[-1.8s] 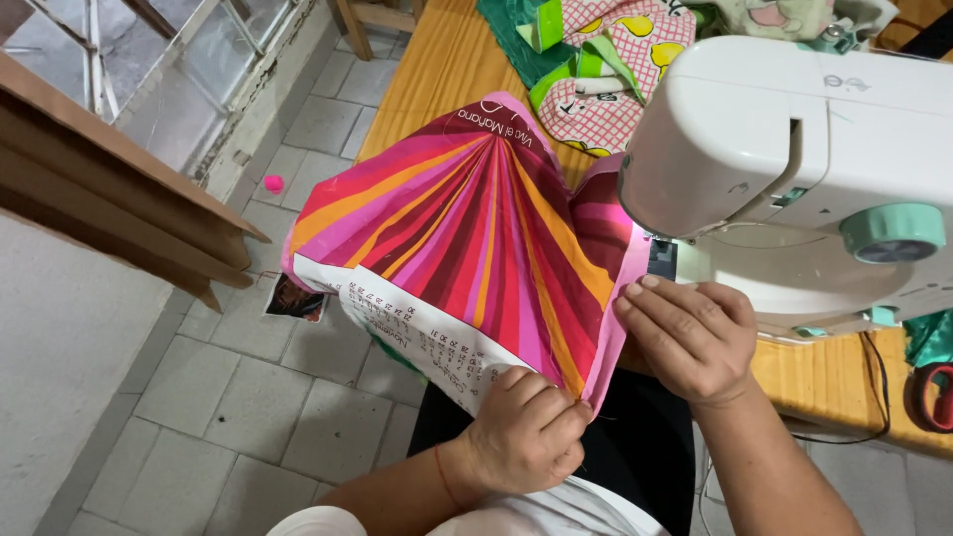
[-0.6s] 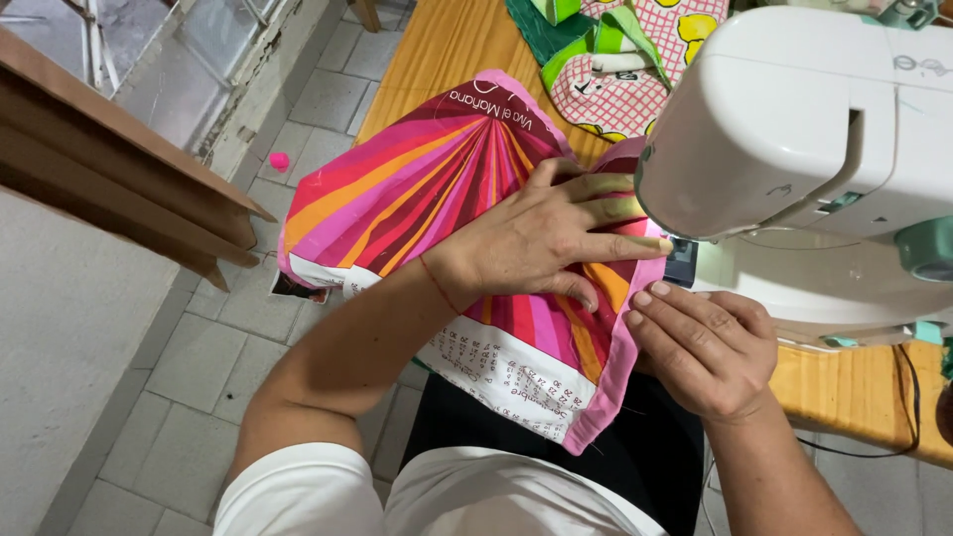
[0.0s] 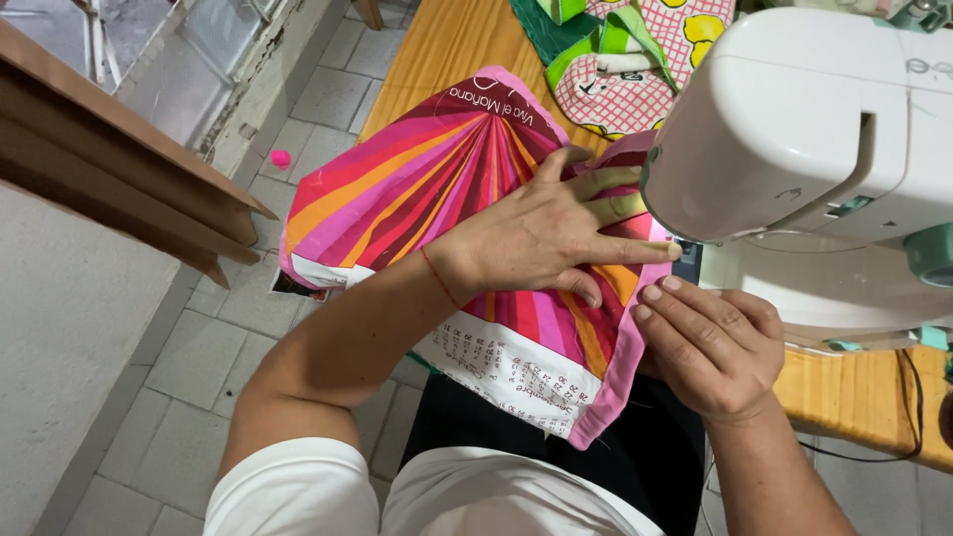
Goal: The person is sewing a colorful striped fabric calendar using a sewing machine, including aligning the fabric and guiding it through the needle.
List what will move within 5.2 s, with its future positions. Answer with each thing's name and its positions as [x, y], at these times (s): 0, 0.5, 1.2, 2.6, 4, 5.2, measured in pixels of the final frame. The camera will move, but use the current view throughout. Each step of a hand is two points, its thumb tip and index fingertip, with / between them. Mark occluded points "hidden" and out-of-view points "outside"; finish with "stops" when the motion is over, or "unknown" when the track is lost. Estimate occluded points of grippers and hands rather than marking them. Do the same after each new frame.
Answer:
left hand: [599, 307]/[676, 253] [607, 298]/[676, 247] [601, 316]/[669, 248] [608, 427]/[597, 430] [599, 297]/[667, 252] [601, 310]/[673, 259]
right hand: [644, 320]/[637, 313] [649, 307]/[637, 309] [648, 308]/[638, 308] [647, 331]/[643, 296] [655, 304]/[641, 299] [659, 296]/[638, 298]

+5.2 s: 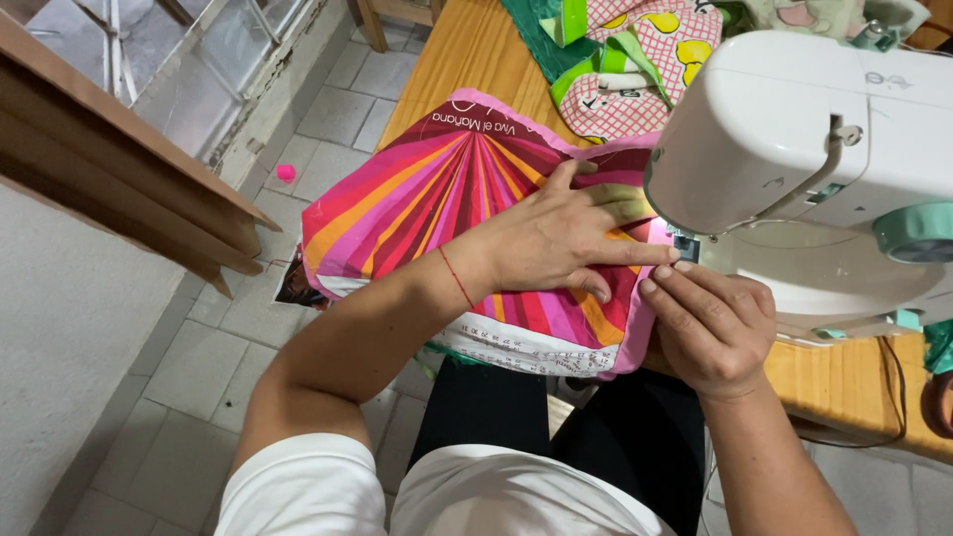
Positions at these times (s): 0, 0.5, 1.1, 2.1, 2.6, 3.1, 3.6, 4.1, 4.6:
left hand: [607, 303]/[673, 252] [610, 294]/[672, 251] [603, 296]/[668, 252] [601, 291]/[666, 248] [616, 237]/[644, 244] [654, 173]/[650, 182] [651, 169]/[649, 175] [647, 164]/[636, 176] [641, 164]/[634, 171]

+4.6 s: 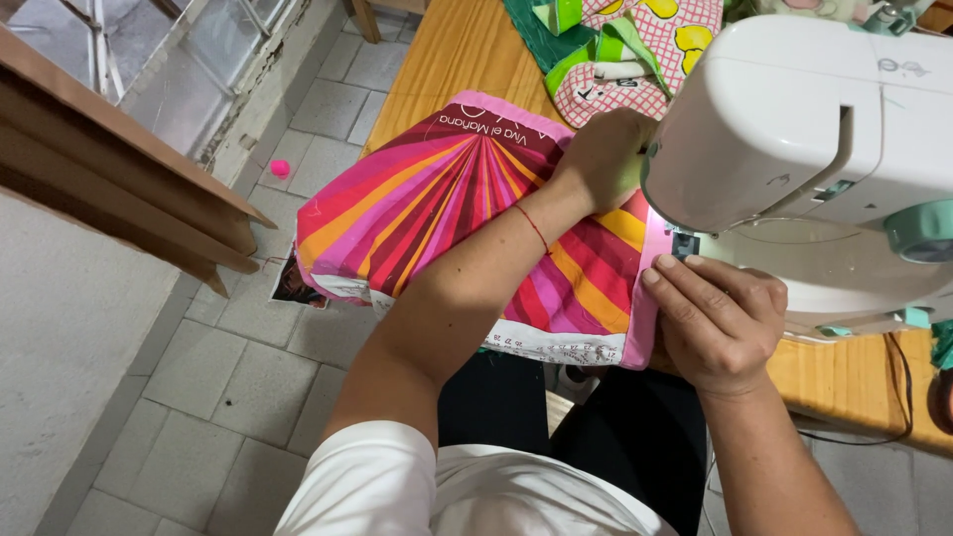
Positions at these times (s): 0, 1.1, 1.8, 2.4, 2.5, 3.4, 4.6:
striped fabric calendar with pink trim: [476, 229] [476, 227] [489, 235] [496, 218] [500, 202] [474, 253] [475, 257]
left hand: [637, 157]/[630, 165] [644, 155]/[630, 165] [547, 136]/[537, 127] [386, 91]/[396, 82] [376, 43]/[391, 47] [619, 384]/[604, 373] [634, 407]/[603, 423]
right hand: [669, 270]/[648, 274] [668, 267]/[654, 266] [639, 301]/[638, 305] [639, 323]/[632, 323] [631, 325]/[630, 328] [615, 348]/[622, 339] [648, 310]/[646, 316]

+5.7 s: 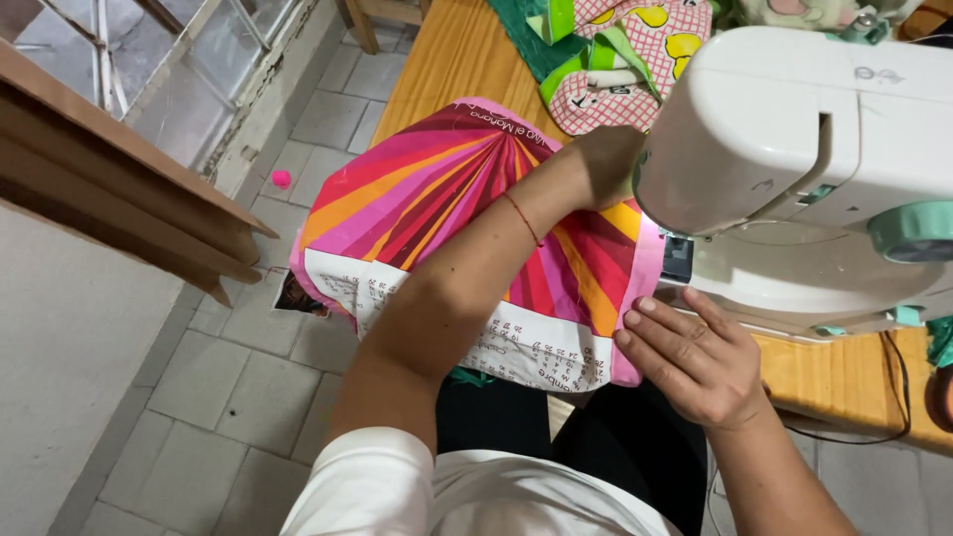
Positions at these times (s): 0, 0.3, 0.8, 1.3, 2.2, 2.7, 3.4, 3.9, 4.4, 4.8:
striped fabric calendar with pink trim: [474, 250] [472, 245] [473, 243] [474, 241] [476, 240] [477, 239] [485, 252] [503, 220] [502, 242] [499, 249]
left hand: [647, 177]/[646, 177] [649, 165]/[641, 174] [639, 165]/[627, 175] [643, 159]/[628, 170] [646, 142]/[660, 157] [642, 136]/[658, 155] [416, 206]/[389, 196] [397, 111]/[411, 103] [634, 360]/[595, 357] [626, 379]/[604, 369]
right hand: [635, 362]/[612, 342] [644, 362]/[617, 344] [635, 352]/[614, 340] [633, 345]/[616, 330] [641, 331]/[621, 314] [646, 321]/[626, 305] [642, 323]/[621, 310] [641, 326]/[623, 320] [645, 345]/[630, 341] [642, 352]/[622, 337]

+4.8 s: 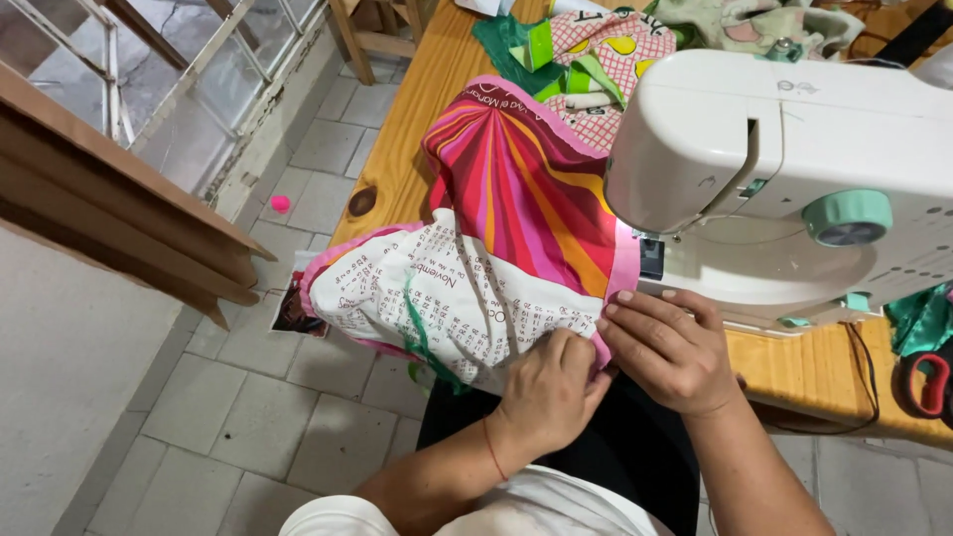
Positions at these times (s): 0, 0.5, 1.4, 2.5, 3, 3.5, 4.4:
left hand: [608, 371]/[587, 361] [595, 403]/[585, 415] [620, 182]/[630, 174] [621, 174]/[611, 178] [629, 169]/[630, 178] [631, 167]/[652, 165] [631, 160]/[640, 168]
right hand: [618, 338]/[600, 326] [623, 293]/[611, 286] [615, 331]/[595, 319] [614, 317]/[598, 309] [614, 312]/[597, 306] [616, 306]/[604, 298] [605, 325]/[594, 318]

